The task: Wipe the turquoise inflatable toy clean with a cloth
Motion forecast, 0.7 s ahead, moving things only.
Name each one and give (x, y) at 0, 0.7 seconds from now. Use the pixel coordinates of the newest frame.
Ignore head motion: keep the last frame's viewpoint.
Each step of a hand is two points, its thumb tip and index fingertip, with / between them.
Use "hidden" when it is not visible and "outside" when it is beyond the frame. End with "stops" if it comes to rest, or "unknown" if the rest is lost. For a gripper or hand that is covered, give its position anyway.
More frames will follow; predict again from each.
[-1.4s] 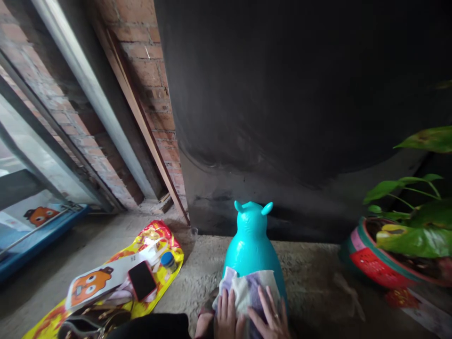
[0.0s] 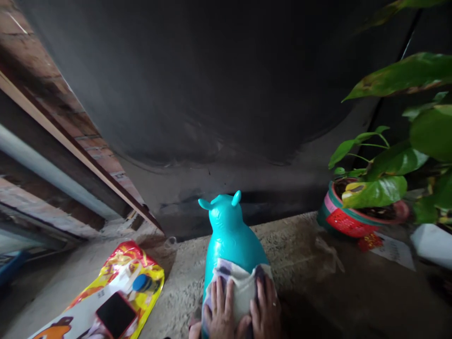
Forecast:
white and purple striped cloth: (239, 288) (235, 257)
left hand: (243, 314)/(228, 282) (241, 272)/(227, 248)
right hand: (252, 301)/(259, 281) (249, 256)/(251, 243)

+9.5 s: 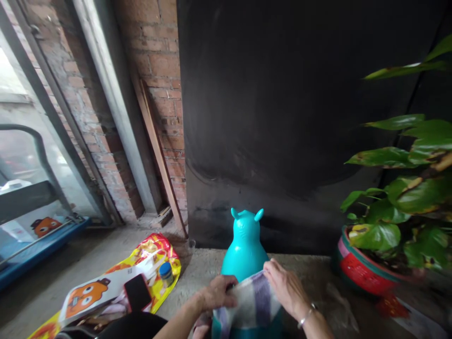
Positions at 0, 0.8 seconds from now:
white and purple striped cloth: (247, 301) (247, 286)
left hand: (233, 305)/(236, 295) (228, 296)/(232, 288)
right hand: (266, 269)/(265, 274) (264, 298)/(258, 290)

